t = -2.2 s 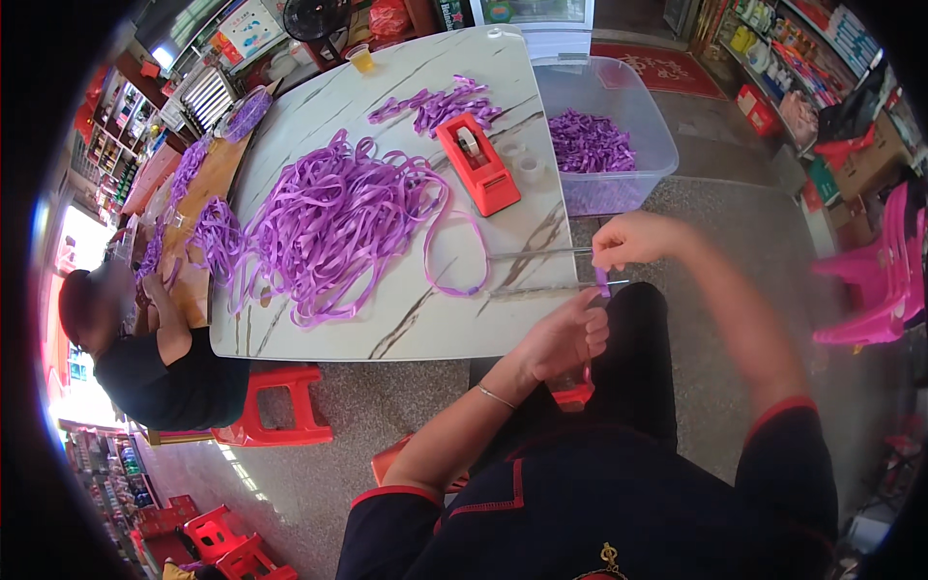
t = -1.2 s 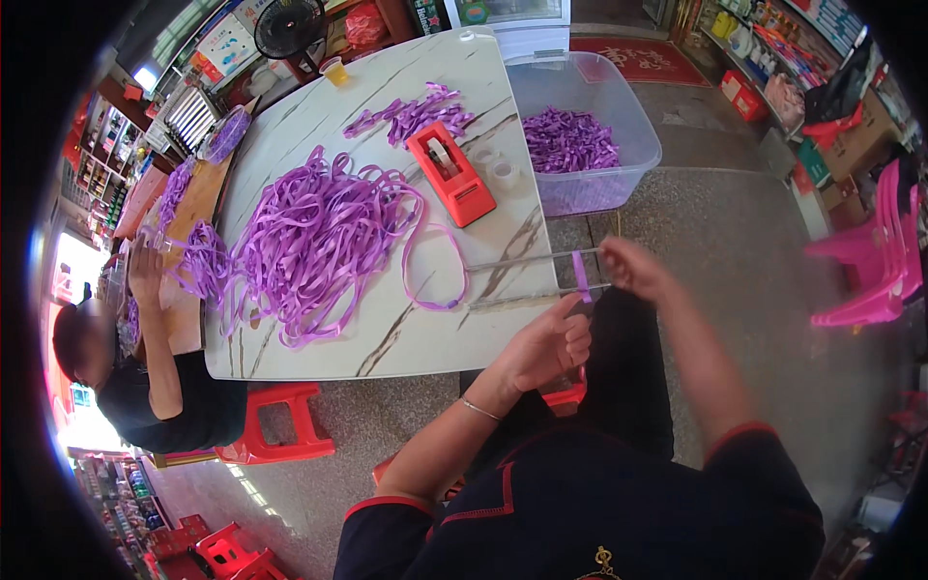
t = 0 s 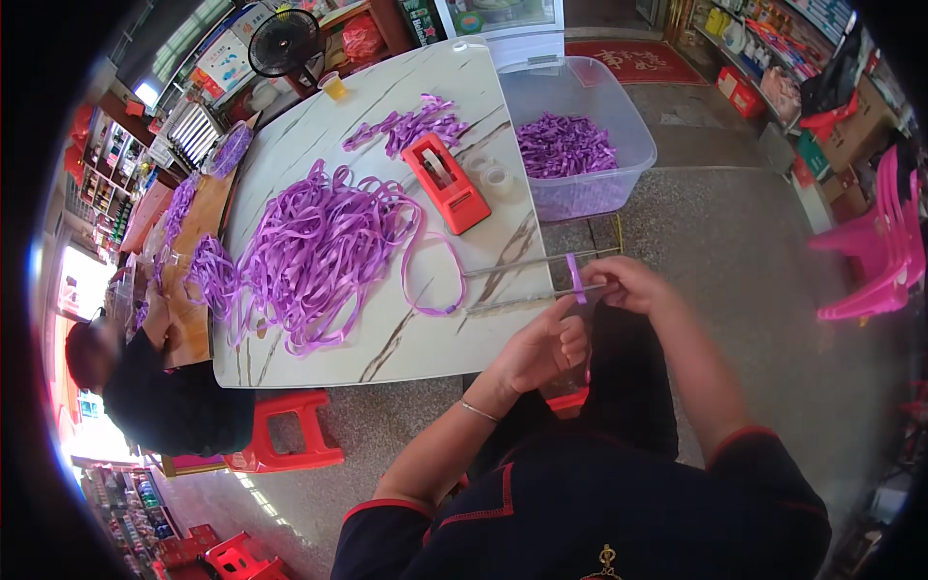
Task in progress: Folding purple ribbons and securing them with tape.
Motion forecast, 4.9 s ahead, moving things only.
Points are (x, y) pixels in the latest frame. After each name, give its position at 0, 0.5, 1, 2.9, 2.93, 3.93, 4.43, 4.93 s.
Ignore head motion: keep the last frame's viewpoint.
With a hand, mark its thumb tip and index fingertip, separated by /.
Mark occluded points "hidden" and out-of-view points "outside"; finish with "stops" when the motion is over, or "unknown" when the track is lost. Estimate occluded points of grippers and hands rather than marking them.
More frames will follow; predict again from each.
folded purple ribbon: (576, 278) (576, 278) (575, 281) (577, 279) (576, 279) (573, 279) (634, 285) (559, 311)
left hand: (567, 323)/(585, 297) (567, 320)/(585, 296) (567, 323)/(585, 297) (568, 323)/(584, 297) (568, 323)/(584, 297) (566, 323)/(584, 296) (581, 329)/(593, 296) (553, 318)/(557, 307)
right hand: (590, 261)/(581, 275) (585, 271)/(588, 278) (580, 275)/(573, 278) (583, 272)/(590, 276) (582, 273)/(588, 278) (575, 264)/(560, 274) (633, 268)/(618, 282) (572, 323)/(567, 323)

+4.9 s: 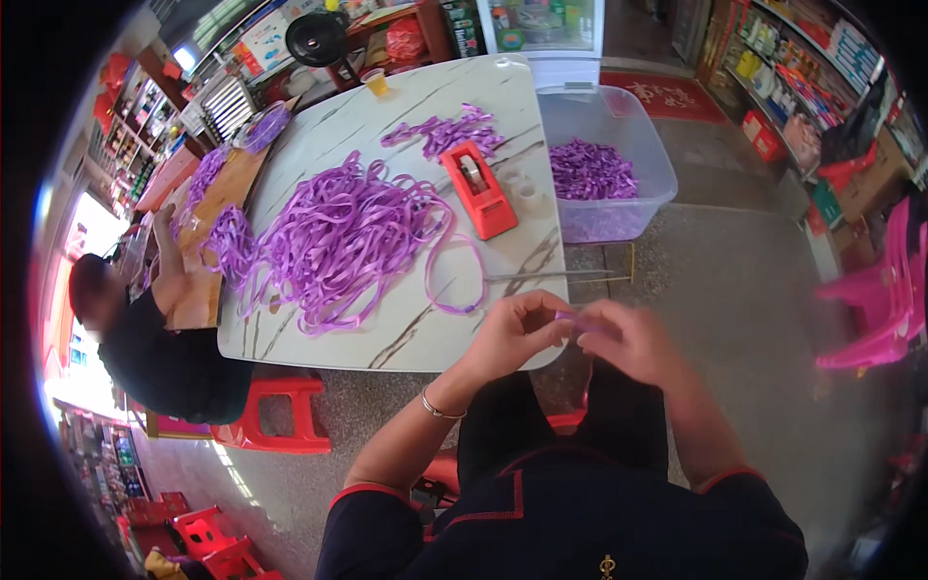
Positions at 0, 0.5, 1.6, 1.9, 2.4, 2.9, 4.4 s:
purple ribbon loop: (455, 274) (455, 274) (488, 319) (557, 354) (589, 359) (601, 365) (614, 332)
left hand: (571, 326)/(575, 317) (430, 147)/(428, 144) (494, 329)/(492, 323) (493, 349)/(508, 343) (502, 350)/(520, 342) (605, 360)/(619, 357) (602, 292)/(617, 313)
right hand: (588, 333)/(582, 333) (518, 342)/(519, 342) (510, 352)/(512, 332) (605, 347)/(601, 343) (658, 335)/(658, 357) (634, 334)/(644, 360) (603, 417)/(599, 413)

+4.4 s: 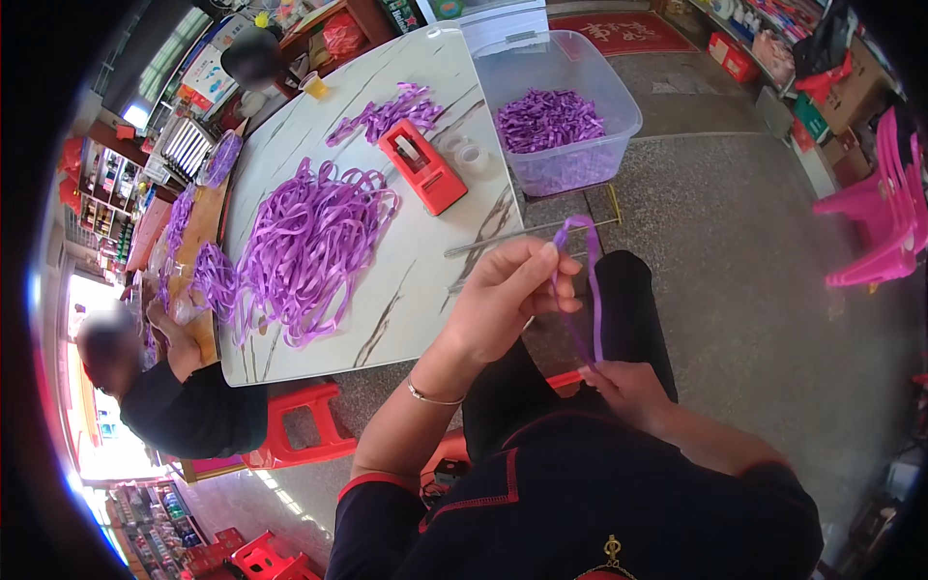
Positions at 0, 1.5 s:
purple ribbon loop: (583, 284) (560, 318)
left hand: (543, 248)/(566, 267) (525, 325)/(538, 301)
right hand: (591, 376)/(587, 371) (585, 309)/(569, 301)

